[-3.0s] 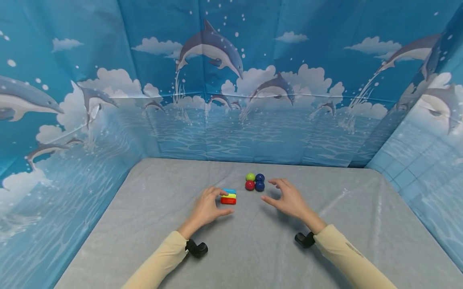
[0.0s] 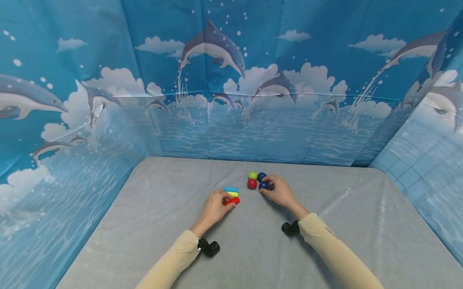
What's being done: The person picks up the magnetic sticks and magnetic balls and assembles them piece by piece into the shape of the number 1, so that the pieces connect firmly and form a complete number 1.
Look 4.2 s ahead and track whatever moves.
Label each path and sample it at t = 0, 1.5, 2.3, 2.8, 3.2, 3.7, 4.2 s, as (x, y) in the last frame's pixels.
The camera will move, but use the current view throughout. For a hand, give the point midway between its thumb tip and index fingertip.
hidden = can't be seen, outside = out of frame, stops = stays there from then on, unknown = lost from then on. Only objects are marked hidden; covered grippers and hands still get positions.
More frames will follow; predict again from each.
red magnetic stick: (232, 201) (242, 206) (248, 207) (249, 207) stops
left hand: (241, 202) (250, 207) (257, 208) (258, 207) stops

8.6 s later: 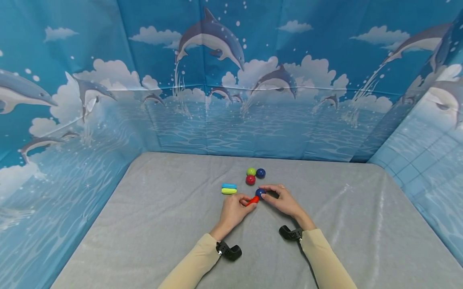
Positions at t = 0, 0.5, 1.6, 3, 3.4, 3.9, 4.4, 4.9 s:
left hand: (261, 203) (262, 203) (262, 203) (254, 177) (256, 177) (258, 179) stops

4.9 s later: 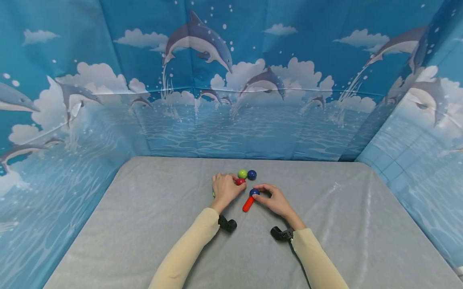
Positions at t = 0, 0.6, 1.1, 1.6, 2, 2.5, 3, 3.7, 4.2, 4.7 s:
red magnetic ball: (240, 182) (239, 186) (238, 193) (237, 197) (235, 201) (234, 205) (235, 208) stops
left hand: (247, 182) (248, 186) (250, 190) (248, 195) (246, 198) (244, 204) (244, 208) stops

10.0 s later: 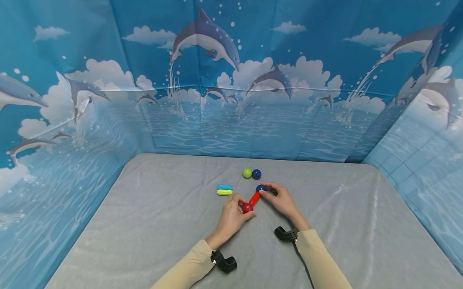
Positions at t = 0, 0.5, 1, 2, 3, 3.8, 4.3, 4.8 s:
left hand: (258, 209) (259, 209) (260, 209) (259, 209) (240, 196) (234, 193) stops

